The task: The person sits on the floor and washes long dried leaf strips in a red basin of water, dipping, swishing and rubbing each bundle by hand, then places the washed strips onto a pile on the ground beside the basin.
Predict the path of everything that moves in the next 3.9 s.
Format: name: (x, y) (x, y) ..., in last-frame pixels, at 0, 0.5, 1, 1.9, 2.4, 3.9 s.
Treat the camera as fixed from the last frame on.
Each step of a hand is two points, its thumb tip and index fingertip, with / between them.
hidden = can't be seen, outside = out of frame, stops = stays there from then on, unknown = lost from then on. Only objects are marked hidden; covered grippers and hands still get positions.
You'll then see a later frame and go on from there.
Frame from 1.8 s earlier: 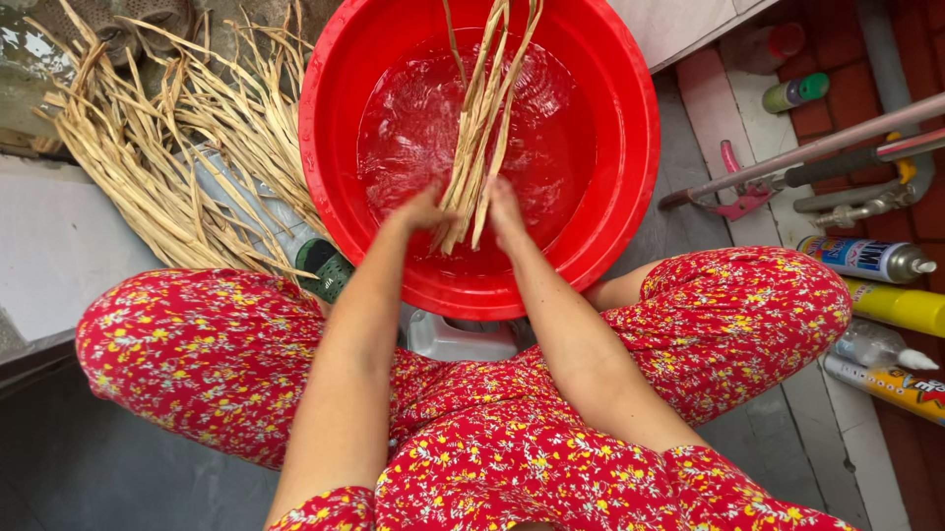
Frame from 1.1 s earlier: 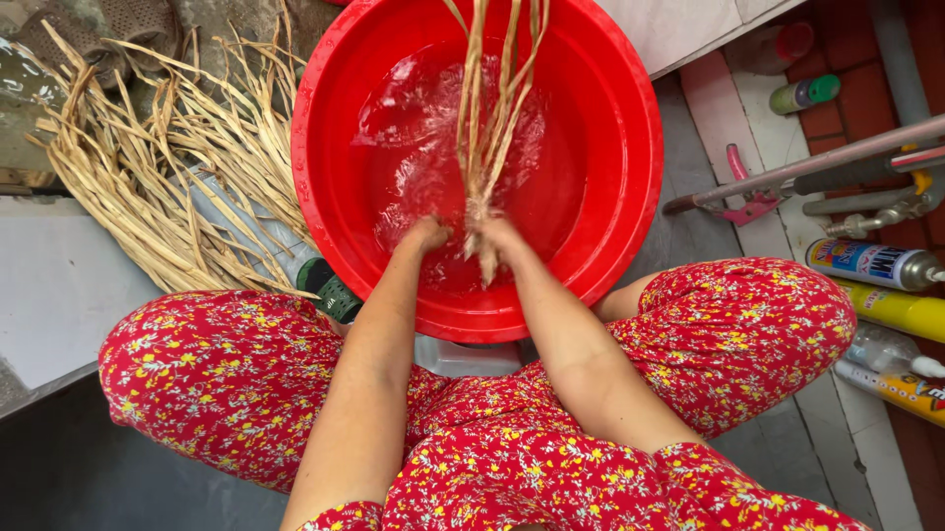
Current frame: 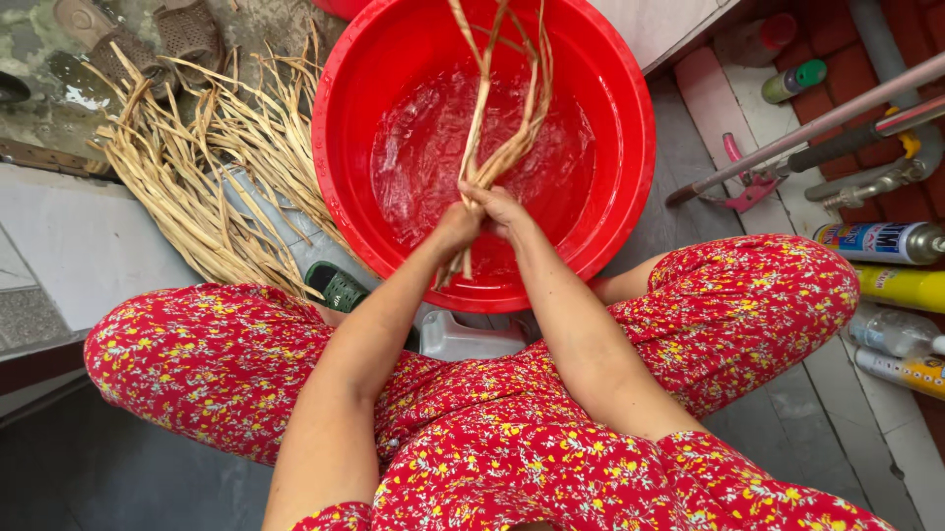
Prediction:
bundle of dried leaf strips: (490, 155) (523, 163) (458, 141) (447, 138) (512, 197) (449, 107)
left hand: (490, 195)/(488, 207) (489, 226)/(479, 241) (452, 218)/(453, 227) (365, 174)/(386, 192) (455, 232)/(459, 241) (451, 210)/(447, 197)
right hand: (457, 172)/(445, 185) (542, 121)/(519, 128) (430, 153)/(409, 144) (605, 128)/(552, 135) (527, 145)/(514, 152) (472, 166)/(463, 184)

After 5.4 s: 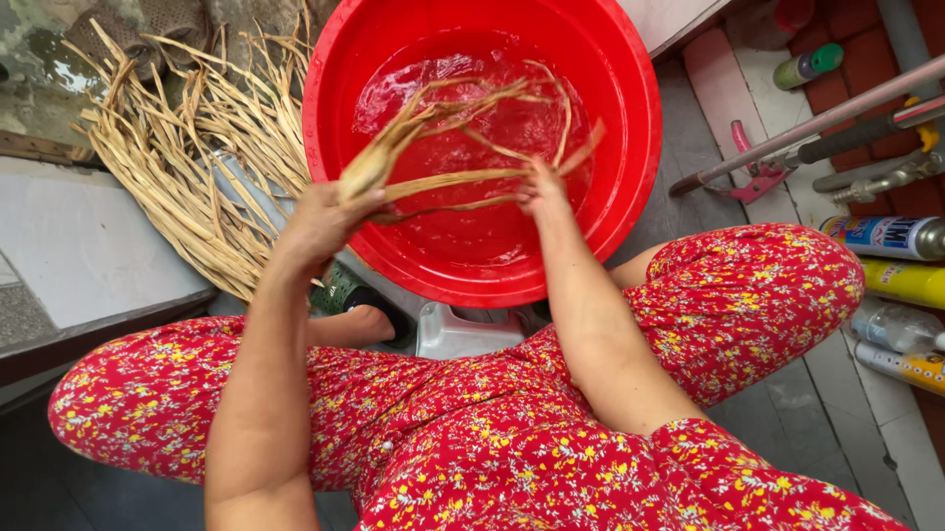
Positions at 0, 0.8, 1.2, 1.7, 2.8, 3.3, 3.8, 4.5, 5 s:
bundle of dried leaf strips: (428, 125) (456, 139) (468, 167) (449, 150) (445, 138) (444, 195) (424, 97) (531, 153) (447, 122)
left hand: (383, 193)/(387, 193) (415, 195)/(425, 200) (399, 199)/(404, 213) (380, 179)/(379, 195) (436, 215)/(433, 220) (345, 201)/(362, 217) (348, 168)/(359, 176) (499, 230)/(497, 226) (452, 214)/(444, 204)
right hand: (528, 135)/(522, 152) (434, 146)/(431, 162) (532, 124)/(531, 139) (442, 132)/(438, 176) (421, 149)/(398, 154) (571, 148)/(565, 151) (548, 137)/(567, 165) (546, 109)/(535, 107) (456, 204)/(456, 204)

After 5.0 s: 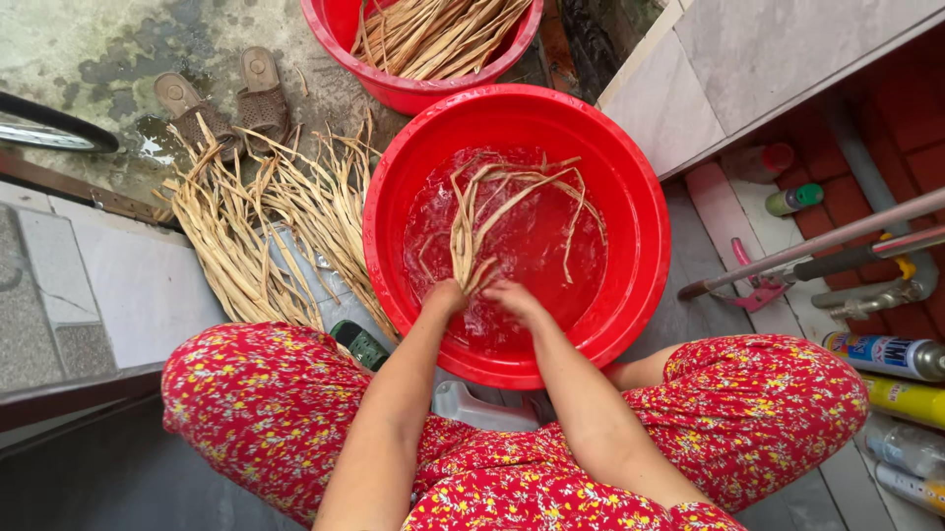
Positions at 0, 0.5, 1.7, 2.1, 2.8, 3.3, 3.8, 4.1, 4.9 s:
bundle of dried leaf strips: (472, 214) (470, 210) (460, 197) (461, 197) (456, 204) (506, 224) (494, 204) (564, 243) (566, 252)
left hand: (469, 296)/(462, 286) (499, 291)/(496, 298) (486, 225)/(511, 226) (468, 221)/(492, 217) (490, 232)/(511, 249) (530, 287)/(526, 312) (509, 273)/(507, 295) (550, 310)/(543, 325) (527, 301)/(514, 297)
right hand: (474, 287)/(473, 287) (480, 272)/(479, 272) (502, 219)/(503, 206) (478, 226)/(479, 218) (493, 229)/(493, 224) (502, 235)/(496, 241) (480, 235)/(467, 236) (552, 215)/(540, 222) (591, 219)/(569, 224)

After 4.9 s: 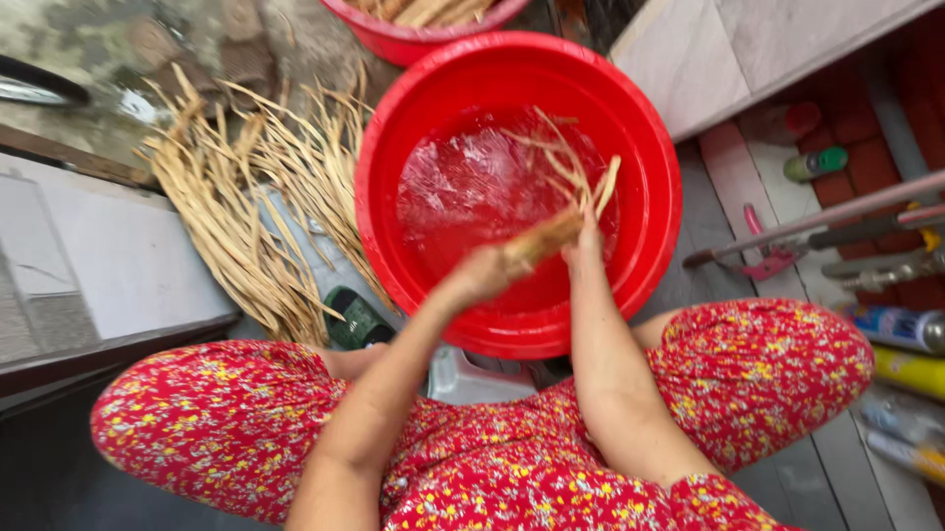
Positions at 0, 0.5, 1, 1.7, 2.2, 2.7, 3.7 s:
bundle of dried leaf strips: (569, 218) (522, 197) (507, 196) (522, 162) (369, 139) (98, 238) hidden
left hand: (528, 269)/(514, 264) (455, 257)/(449, 247) (461, 271)/(453, 257) (499, 193)/(495, 200) (161, 152)/(168, 163) (85, 197)/(87, 201) (369, 233)/(324, 235)
right hand: (597, 183)/(573, 188) (461, 253)/(459, 230) (510, 244)/(514, 240) (549, 167)/(519, 182) (548, 190)/(538, 189) (554, 199)/(544, 197) (541, 250)/(534, 248)

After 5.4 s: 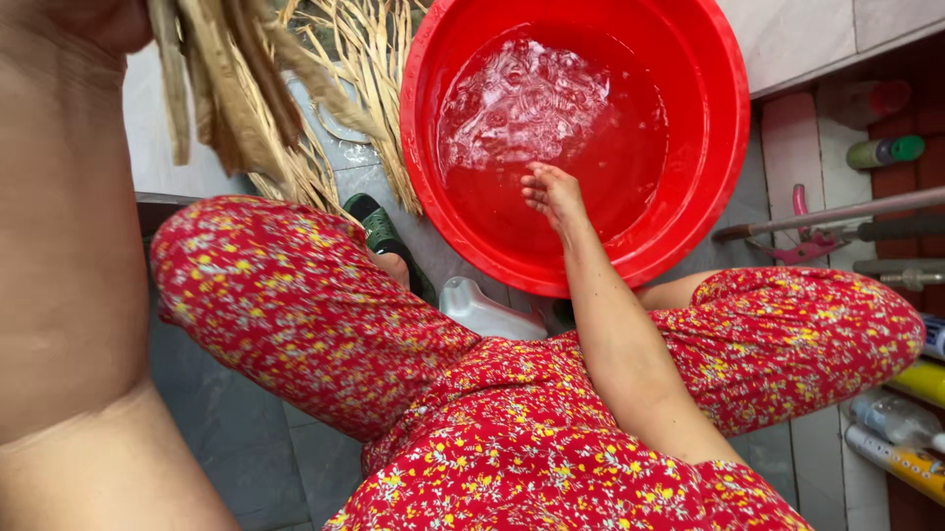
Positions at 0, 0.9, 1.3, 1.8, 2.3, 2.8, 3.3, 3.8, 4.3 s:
bundle of dried leaf strips: (236, 81) (516, 130) (522, 138) (529, 143) (535, 127) (535, 118) (540, 131) (542, 159) (503, 137)
left hand: outside (484, 126)/(446, 116) (490, 158)/(488, 171) (502, 196)/(497, 204) (536, 152)/(552, 170) (528, 155)/(548, 169) (549, 157)/(551, 174) (540, 276)/(545, 258) (508, 129)/(532, 149)
right hand: (534, 163)/(525, 158) (571, 152)/(581, 157) (524, 175)/(521, 176) (533, 179)/(531, 185) (538, 149)/(524, 151) (539, 147)/(528, 153) (544, 148)/(552, 144) (520, 175)/(529, 173) (494, 135)/(495, 138)

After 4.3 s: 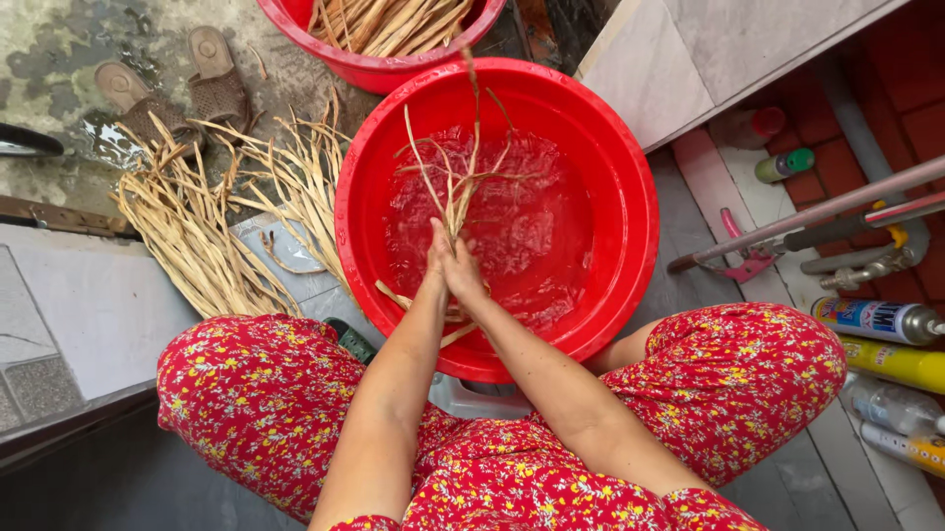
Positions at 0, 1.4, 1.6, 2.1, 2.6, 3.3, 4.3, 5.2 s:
bundle of dried leaf strips: (455, 221) (503, 267) (464, 265) (472, 275) (540, 297) (441, 225) (454, 234) (468, 244)
left hand: (457, 214)/(485, 223) (480, 228)/(491, 242) (456, 203)/(487, 208) (487, 233)/(493, 246) (564, 234)/(568, 261) (462, 244)/(451, 236) (436, 254)/(437, 255) (469, 293)/(463, 295)
right hand: (443, 225)/(446, 225) (483, 235)/(485, 221) (456, 218)/(456, 223) (470, 213)/(457, 231) (626, 155)/(604, 150) (460, 256)/(457, 253) (494, 234)/(497, 230) (469, 267)/(464, 263)

